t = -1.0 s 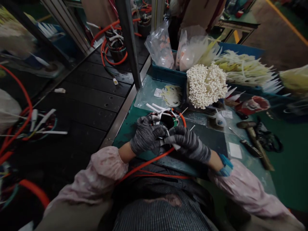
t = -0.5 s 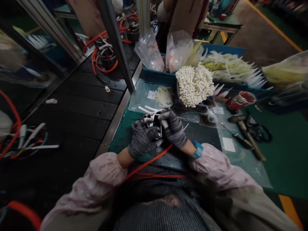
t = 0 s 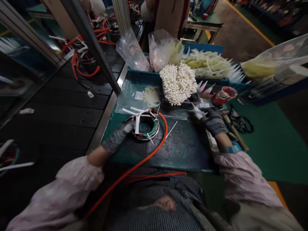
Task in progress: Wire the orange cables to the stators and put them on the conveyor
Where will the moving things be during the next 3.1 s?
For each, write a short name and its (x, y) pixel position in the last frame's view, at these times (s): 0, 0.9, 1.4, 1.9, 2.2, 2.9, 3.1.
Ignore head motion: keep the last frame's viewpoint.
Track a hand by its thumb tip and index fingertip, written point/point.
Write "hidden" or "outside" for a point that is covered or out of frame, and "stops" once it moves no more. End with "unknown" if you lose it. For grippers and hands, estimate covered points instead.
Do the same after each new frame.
stator with orange cable and white sleeves: (146, 126) (144, 139) (146, 139) (148, 138) (155, 138) (166, 132) (169, 130)
small white glue bottle: (199, 114) (163, 157) (160, 155) (164, 154) (173, 150) (178, 144) (181, 138)
left hand: (136, 123)/(139, 120) (142, 147)/(145, 127) (141, 154)/(145, 133) (144, 152)/(148, 132) (158, 143)/(160, 129) (170, 128)/(168, 120) (174, 121)/(170, 119)
right hand: (197, 114)/(200, 111) (159, 160)/(155, 150) (158, 157)/(155, 152) (163, 156)/(158, 153) (169, 152)/(167, 147) (174, 147)/(173, 143) (176, 138)/(181, 139)

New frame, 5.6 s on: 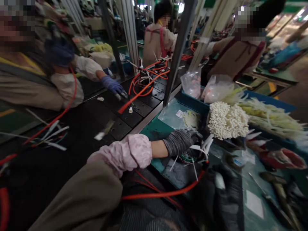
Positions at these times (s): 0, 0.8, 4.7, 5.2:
stator with orange cable and white sleeves: (193, 149) (126, 122) hidden hidden
stator with orange cable and white sleeves: (145, 83) (145, 83) (172, 145) (171, 146)
left hand: (193, 144)/(199, 137) (122, 113)/(119, 109) (166, 155)/(171, 151) (165, 143)/(170, 150)
right hand: (211, 175)/(212, 164) (139, 145)/(142, 142) (196, 168)/(188, 170) (199, 153)/(195, 146)

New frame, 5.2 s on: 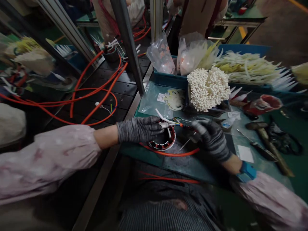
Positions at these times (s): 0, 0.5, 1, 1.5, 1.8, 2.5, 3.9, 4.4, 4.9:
curved green circuit board: hidden hidden hidden hidden hidden (198, 145) (183, 123) (191, 118) (185, 120)
left hand: (155, 137)/(162, 140) (159, 133)/(163, 136) (159, 140)/(162, 135) (183, 113)/(178, 111) (182, 124)/(177, 119) (183, 130)/(185, 131) (175, 101)/(175, 100) (160, 130)/(164, 128) (166, 149)/(166, 141)
right hand: (190, 134)/(185, 128) (162, 133)/(161, 135) (179, 139)/(173, 140) (190, 131)/(184, 119) (181, 130)/(174, 124) (188, 143)/(187, 141) (183, 126)/(178, 126) (193, 119)/(184, 122) (185, 124)/(179, 122)

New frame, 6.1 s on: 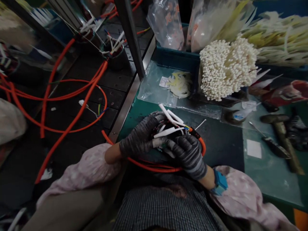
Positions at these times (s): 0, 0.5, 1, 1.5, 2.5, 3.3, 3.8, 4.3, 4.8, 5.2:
stator with orange cable and white sleeves: (167, 133) (168, 138) (167, 139) (174, 137) (183, 135) (193, 135) (195, 133) (194, 131) (192, 132) (194, 135)
curved green circuit board: (164, 148) hidden hidden hidden (178, 146) (184, 145) (188, 145) (184, 143) (178, 142) (184, 146)
left hand: (165, 139)/(170, 117) (163, 147)/(171, 121) (163, 152)/(167, 123) (167, 151)/(180, 129) (185, 147)/(187, 126) (191, 147)/(203, 125) (191, 147)/(207, 126) (188, 144)/(196, 119) (191, 147)/(176, 122) (190, 146)/(183, 124)
right hand: (167, 143)/(164, 142) (171, 149)/(164, 146) (168, 152)/(161, 153) (180, 148)/(188, 125) (189, 146)/(197, 122) (197, 144)/(190, 138) (193, 145)/(188, 137) (190, 144)/(187, 134) (200, 151)/(199, 136) (269, 147)/(267, 132)

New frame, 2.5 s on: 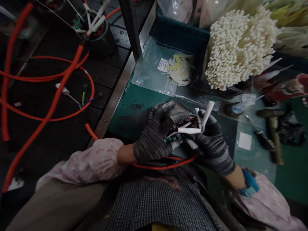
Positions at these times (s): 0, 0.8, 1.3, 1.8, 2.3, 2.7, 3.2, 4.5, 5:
stator with orange cable and white sleeves: (180, 126) (190, 127) (190, 126) (189, 123) (181, 122) (185, 126) (187, 127) (187, 124) (155, 119)
black-handled screwdriver: (262, 137) (262, 137) (262, 137) (262, 137) (262, 137) (260, 136) hidden hidden (241, 142)
curved green circuit board: (173, 137) (180, 136) (184, 136) (180, 134) (174, 133) (180, 137) (180, 139) (180, 136) (172, 130)
left hand: (181, 138)/(185, 116) (186, 139)/(202, 116) (186, 138)/(207, 117) (184, 136)/(196, 108) (187, 139)/(174, 111) (185, 137)/(181, 114) (187, 138)/(185, 115) (185, 139)/(185, 107) (167, 131)/(153, 102)
right hand: (185, 137)/(196, 112) (192, 136)/(186, 129) (188, 136)/(184, 128) (185, 135)/(183, 125) (196, 142)/(197, 127) (259, 140)/(260, 126) unknown

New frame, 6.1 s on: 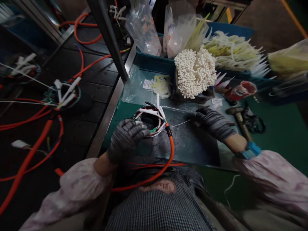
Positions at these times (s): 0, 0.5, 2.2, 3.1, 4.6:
white zip tie: (180, 124) (174, 135) (146, 125) (149, 135) (165, 117)
left hand: (142, 133)/(151, 133) (144, 138)/(150, 134) (155, 137)/(152, 132) (156, 135)/(150, 134) (139, 129)/(144, 129)
right hand: (194, 120)/(191, 117) (192, 132)/(189, 133) (159, 144)/(156, 140) (155, 126)/(153, 123) (152, 113)/(148, 103)

